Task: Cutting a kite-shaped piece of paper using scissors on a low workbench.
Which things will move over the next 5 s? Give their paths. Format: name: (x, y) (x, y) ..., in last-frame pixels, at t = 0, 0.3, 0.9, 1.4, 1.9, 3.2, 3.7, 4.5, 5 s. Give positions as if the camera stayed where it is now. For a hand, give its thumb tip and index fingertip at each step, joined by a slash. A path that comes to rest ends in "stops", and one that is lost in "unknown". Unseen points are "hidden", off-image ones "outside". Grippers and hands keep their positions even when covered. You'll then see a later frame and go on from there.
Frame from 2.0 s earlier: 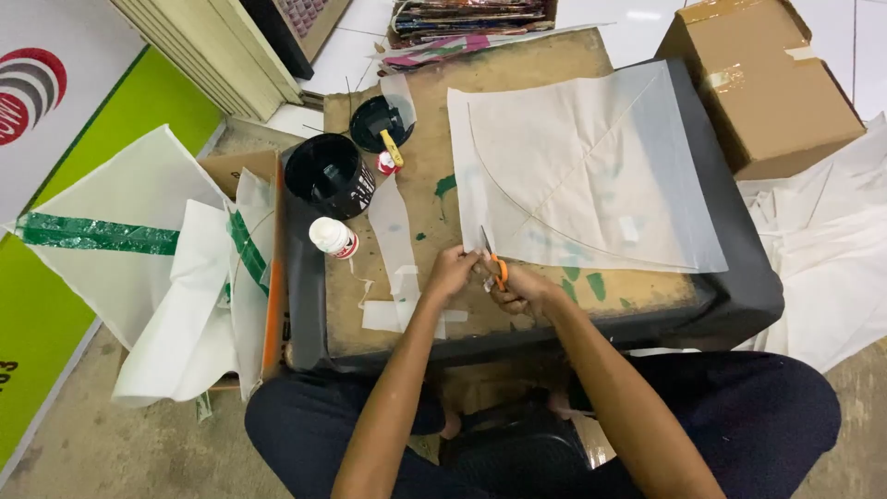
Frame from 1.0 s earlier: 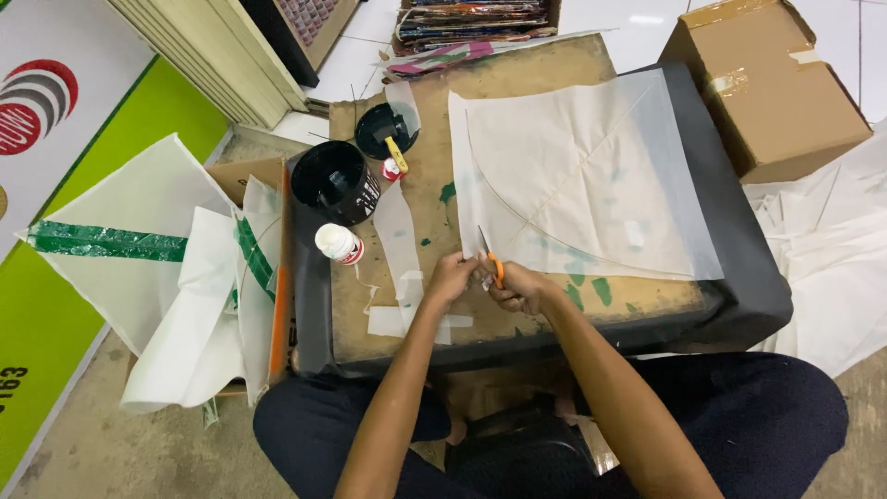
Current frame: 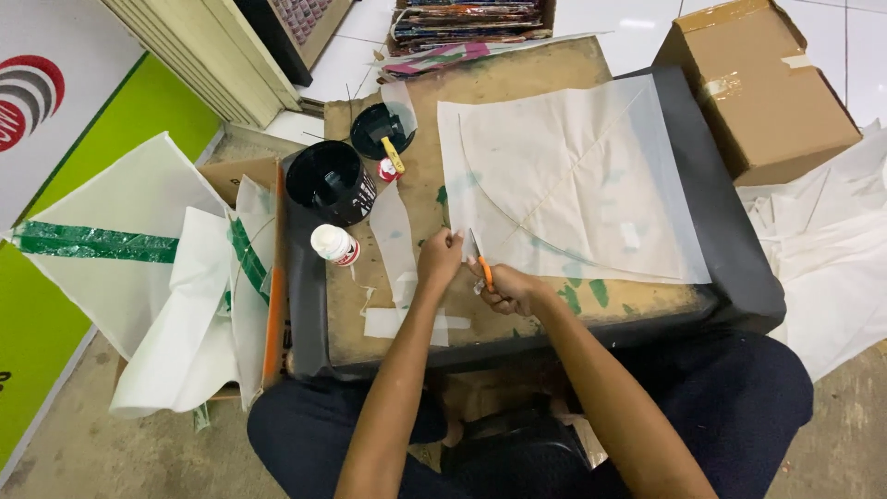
orange-handled scissors: (481, 261) (478, 258) (477, 256) (477, 256) (474, 253) (469, 245) stops
white kite paper with thin frame: (565, 183) (564, 182) (564, 181) (566, 180) (565, 181) (558, 178) (559, 179) (556, 178) (548, 179)
left hand: (461, 235)/(457, 248) (458, 237)/(456, 245) (457, 241)/(449, 229) (456, 244)/(445, 221) (455, 249)/(445, 216) (452, 246)/(440, 217) (454, 250)/(440, 219) (454, 252)/(441, 221) (449, 256)/(436, 224)
right hand: (463, 268)/(483, 286) (461, 267)/(476, 285) (464, 268)/(473, 281) (459, 269)/(470, 280) (455, 263)/(467, 278) (451, 263)/(469, 269) (454, 250)/(467, 263) (454, 236)/(473, 260) (455, 240)/(473, 263)

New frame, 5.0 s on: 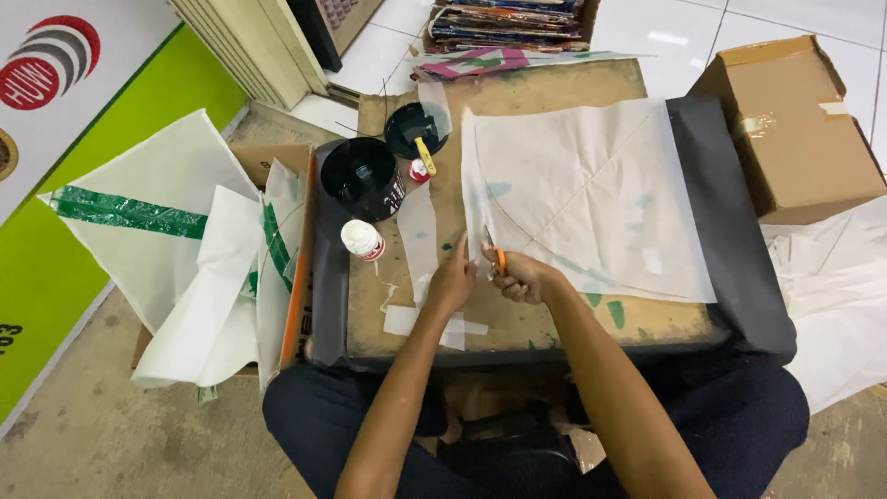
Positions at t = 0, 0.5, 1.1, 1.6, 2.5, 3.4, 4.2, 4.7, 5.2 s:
orange-handled scissors: (498, 252) (494, 254) (493, 251) (494, 251) (493, 251) (491, 248) (570, 215) (605, 243) (533, 259)
white kite paper with thin frame: (579, 198) (578, 196) (576, 191) (577, 194) (572, 191) (565, 179) (566, 181) (597, 203) (600, 206)
left hand: (473, 262)/(463, 230) (476, 266)/(476, 241) (474, 266)/(472, 240) (474, 266)/(472, 241) (474, 266)/(472, 241) (472, 266)/(468, 241) (474, 245)/(466, 231) (491, 249)/(491, 242) (487, 250)/(488, 244)
right hand: (481, 248)/(496, 272) (477, 252)/(494, 274) (475, 250)/(488, 272) (476, 252)/(489, 272) (474, 247)/(491, 271) (475, 254)/(492, 269) (561, 200)/(539, 212) (586, 231)/(592, 230) (533, 242)/(527, 282)

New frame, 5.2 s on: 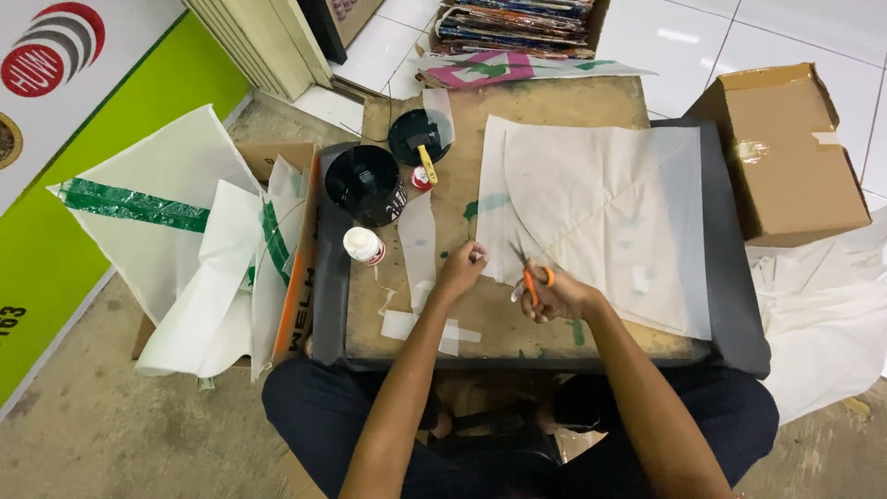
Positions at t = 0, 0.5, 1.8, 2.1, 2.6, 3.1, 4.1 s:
orange-handled scissors: (527, 272) (511, 264) (502, 263) stops
right hand: (526, 256)/(520, 293) (503, 247)/(505, 285) (488, 257)/(496, 284) (485, 257)/(493, 284) (481, 266)/(489, 286) (480, 264)/(486, 287) (482, 267)/(493, 288)

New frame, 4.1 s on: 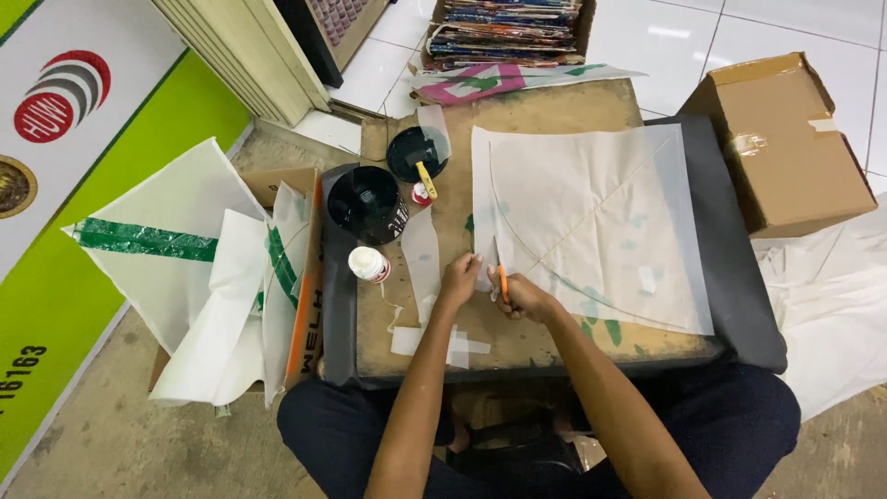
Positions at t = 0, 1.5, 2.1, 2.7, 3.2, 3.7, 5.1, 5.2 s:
orange-handled scissors: (500, 270) (496, 260) (497, 258) (493, 255) (493, 252) (492, 248) (491, 236) (490, 235)
right hand: (485, 277)/(498, 298) (482, 280)/(487, 287) (483, 275)/(498, 281) (478, 273)/(492, 279) (481, 268)/(493, 274) (484, 266)/(490, 273) (478, 245)/(493, 255) (479, 252)/(491, 256)

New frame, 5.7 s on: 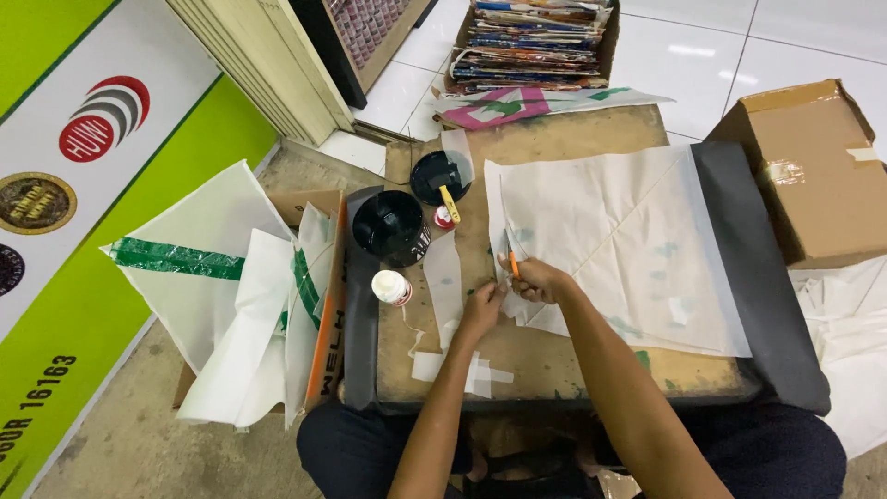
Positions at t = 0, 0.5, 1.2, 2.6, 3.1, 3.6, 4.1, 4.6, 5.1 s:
orange-handled scissors: (511, 255) (509, 249) (509, 244) (508, 233) (505, 232) (502, 232) (500, 229) (501, 229) (541, 255)
left hand: (503, 284)/(505, 298) (503, 286)/(504, 299) (501, 287)/(505, 299) (504, 290)/(506, 301) (503, 291)/(505, 306) (504, 293)/(506, 308) (505, 292)/(506, 308) (503, 296)/(506, 310) (476, 303)/(458, 298)
right hand: (501, 272)/(512, 278) (498, 259)/(510, 273) (494, 251)/(511, 267) (493, 239)/(510, 256) (490, 233)/(507, 253) (486, 233)/(505, 253) (492, 239)/(504, 250) (487, 232)/(504, 248) (531, 245)/(532, 269)

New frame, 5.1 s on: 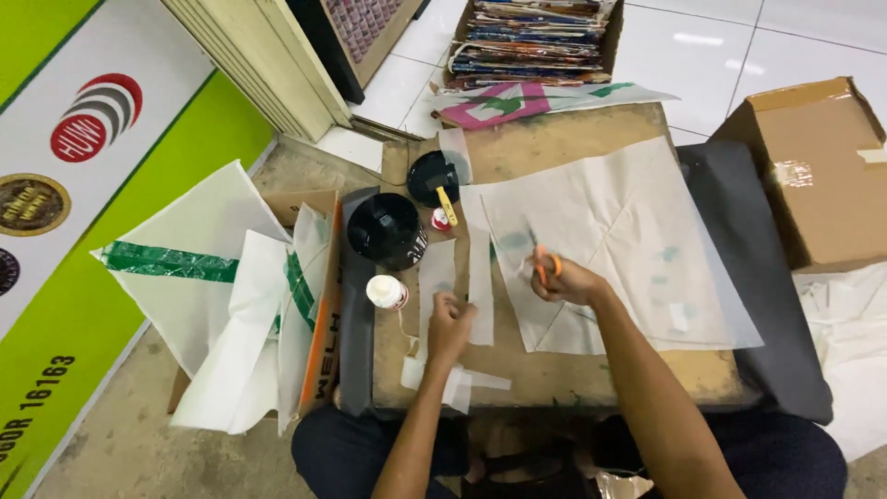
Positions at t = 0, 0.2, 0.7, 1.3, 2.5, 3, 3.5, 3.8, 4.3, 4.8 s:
orange-handled scissors: (541, 258) (563, 252) (592, 289) (578, 303) (527, 309) (536, 312) (537, 319) (530, 313) (518, 306) (513, 303)
white kite paper with thin frame: (604, 247) (604, 252) (638, 281) (651, 298) (646, 301) (646, 301) (645, 300) (643, 299) (632, 297) (628, 294)
left hand: (473, 308)/(455, 302) (472, 317)/(452, 301) (498, 307)/(483, 285) (511, 301)/(499, 271) (498, 289)/(483, 286) (512, 289)/(495, 276) (490, 289)/(474, 273) (497, 296)/(478, 276) (497, 300)/(474, 275) (498, 302)/(467, 279)
right hand: (529, 248)/(530, 271) (546, 249)/(533, 255) (568, 294)/(565, 289) (562, 308)/(556, 317) (519, 302)/(534, 330) (525, 303)/(536, 336) (531, 313)/(545, 342) (523, 308)/(535, 337) (508, 302)/(521, 330) (502, 303)/(518, 332)

